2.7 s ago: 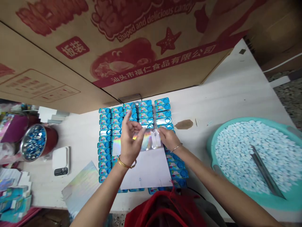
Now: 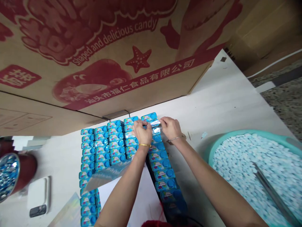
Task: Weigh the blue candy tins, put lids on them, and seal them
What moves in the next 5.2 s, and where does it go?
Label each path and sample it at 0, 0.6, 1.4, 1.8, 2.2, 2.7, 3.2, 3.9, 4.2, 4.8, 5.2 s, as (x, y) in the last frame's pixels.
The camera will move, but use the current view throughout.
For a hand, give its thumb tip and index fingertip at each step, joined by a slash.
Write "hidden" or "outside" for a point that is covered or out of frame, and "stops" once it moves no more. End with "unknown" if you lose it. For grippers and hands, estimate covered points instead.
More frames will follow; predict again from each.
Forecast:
white backing sheet with holographic stickers: (126, 192) (126, 192) (129, 216) (133, 210) (133, 203) (135, 206) (131, 199) stops
holographic sticker strip: hidden hidden hidden hidden hidden hidden (145, 147) (156, 138) stops
holographic sticker strip: hidden hidden hidden hidden (128, 144) (123, 138) (117, 131) (139, 127) (140, 127) (153, 129) (152, 119)
left hand: (148, 124)/(148, 125) (149, 124)/(143, 121) (123, 177)/(125, 170) (133, 174)/(137, 169) (127, 165)/(124, 150) (131, 177)/(134, 164) (131, 153)/(115, 137) (150, 141)/(137, 130) (150, 140)/(137, 130) (148, 132)/(146, 132) (146, 119)/(146, 122)
right hand: (160, 119)/(160, 124) (164, 131)/(157, 122) (134, 170)/(136, 171) (136, 158)/(140, 160) (139, 155)/(143, 158) (141, 154)/(143, 157) (154, 155)/(144, 151) (165, 138)/(162, 130) (164, 138)/(164, 130) (168, 126)/(162, 128) (159, 115)/(160, 120)

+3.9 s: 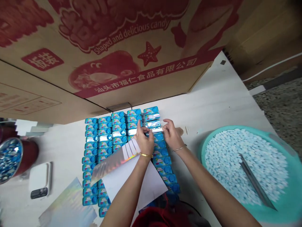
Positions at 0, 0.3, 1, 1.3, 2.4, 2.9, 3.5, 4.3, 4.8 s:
white backing sheet with holographic stickers: (131, 177) (131, 177) (131, 177) (131, 177) (131, 177) (138, 199) (137, 189) (137, 186) (135, 182)
holographic sticker strip: (141, 118) (142, 118) (154, 119) (154, 111) stops
holographic sticker strip: hidden hidden hidden hidden hidden hidden hidden (116, 165) (123, 132)
left hand: (150, 131)/(139, 119) (151, 130)/(139, 120) (151, 120)/(148, 120) (148, 110)/(148, 113) (136, 116)/(137, 113) (119, 167)/(119, 166) (127, 177)/(129, 175) (120, 172)/(114, 159) (137, 146)/(124, 133)
right hand: (164, 128)/(162, 121) (163, 128)/(164, 121) (168, 116)/(162, 119) (161, 107)/(161, 112) (160, 122)/(158, 114) (125, 165)/(122, 157) (134, 148)/(135, 153) (136, 149)/(135, 151) (148, 150)/(149, 153)

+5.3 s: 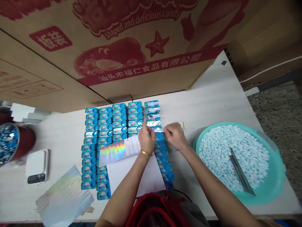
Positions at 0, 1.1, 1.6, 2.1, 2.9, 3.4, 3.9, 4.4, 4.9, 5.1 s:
holographic sticker strip: (147, 116) (158, 132) (160, 135) (159, 136) (156, 140) (156, 140) (156, 140) (156, 140) hidden hidden
holographic sticker strip: hidden hidden hidden hidden hidden hidden hidden (109, 165) (163, 154) (163, 145)
holographic sticker strip: hidden hidden hidden hidden hidden hidden (118, 143) (76, 151) (145, 136) (154, 133)
left hand: (152, 130)/(146, 118) (155, 131)/(152, 134) (154, 135)/(154, 137) (154, 137)/(153, 134) (117, 151)/(118, 150) (119, 163)/(122, 160) (115, 153)/(120, 142) (96, 178)/(75, 164) (157, 157)/(150, 141) (158, 149)/(154, 134)

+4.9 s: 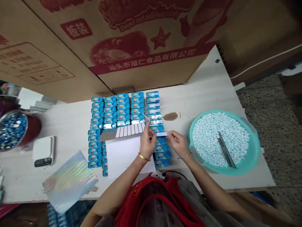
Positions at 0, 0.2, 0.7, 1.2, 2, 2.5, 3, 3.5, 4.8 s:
white backing sheet with holographic stickers: (128, 151) (128, 151) (128, 151) (128, 151) (128, 151) (133, 148) (134, 154) (136, 158) (134, 146)
holographic sticker strip: (161, 134) (161, 129) (158, 128) (158, 128) (157, 129) (157, 129) hidden hidden hidden
holographic sticker strip: (146, 117) (154, 116) (149, 114) (164, 131) (161, 134) (159, 137) (159, 137) (159, 137) hidden
left hand: (156, 134)/(150, 121) (156, 129)/(154, 117) (154, 128)/(149, 114) (162, 131)/(159, 132) (157, 134)/(154, 131) (121, 123)/(121, 120) (115, 138)/(117, 137) (117, 149)/(118, 148) (150, 158)/(138, 142)
right hand: (167, 133)/(167, 139) (168, 128)/(168, 133) (165, 127)/(165, 125) (172, 130)/(169, 133) (168, 133)/(167, 134) (167, 127)/(167, 124) (120, 135)/(120, 135) (127, 131)/(127, 134) (162, 156)/(163, 161)

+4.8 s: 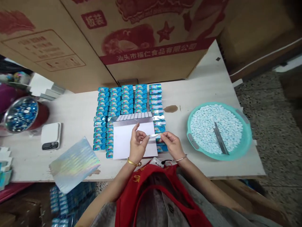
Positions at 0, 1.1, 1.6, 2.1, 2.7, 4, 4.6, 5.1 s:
holographic sticker strip: (155, 136) (162, 128) hidden hidden hidden hidden hidden hidden
holographic sticker strip: (139, 120) (154, 112) (164, 114) (161, 109) (163, 108) (175, 129) (168, 133) (168, 132)
left hand: (150, 136)/(140, 123) (157, 126)/(155, 115) (163, 124)/(163, 122) (159, 114)/(160, 114) (156, 108)/(154, 110) (172, 133)/(167, 136) (163, 133)/(162, 139) (162, 133)/(161, 138)
right hand: (160, 135)/(161, 140) (166, 128)/(166, 127) (179, 125)/(170, 127) (164, 117)/(159, 110) (165, 115)/(163, 112) (178, 131)/(179, 136) (172, 133)/(172, 138) (171, 132)/(171, 137)

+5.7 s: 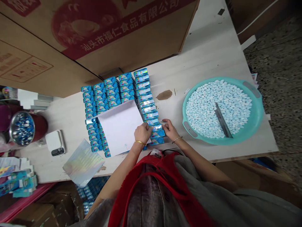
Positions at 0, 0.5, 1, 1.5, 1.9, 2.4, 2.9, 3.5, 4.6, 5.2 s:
white backing sheet with holographic stickers: (121, 126) (120, 133) (113, 149) (117, 154) (122, 148) (125, 145) (124, 130) stops
holographic sticker strip: (157, 127) (149, 131) hidden hidden hidden hidden hidden hidden hidden hidden
holographic sticker strip: hidden hidden hidden hidden hidden hidden (111, 161) (159, 153) (160, 134) (159, 138)
holographic sticker strip: hidden hidden hidden hidden (90, 126) (59, 146) (87, 155) (140, 141) (142, 123) (161, 147)
left hand: (152, 128)/(149, 131) (101, 116)/(100, 110) (98, 131)/(101, 126) (97, 145)/(99, 142) (94, 136)/(87, 124) (79, 153)/(55, 150) (106, 165)/(89, 153) (154, 154)/(141, 141) (154, 136)/(143, 124) (155, 146)/(153, 147)
right hand: (162, 125)/(162, 121) (159, 113)/(161, 107) (101, 128)/(103, 129) (107, 123)/(111, 127) (103, 125)/(108, 129) (97, 124)/(103, 127) (122, 157)/(126, 155) (167, 154)/(165, 153) (165, 132)/(165, 130) (171, 145)/(171, 148)

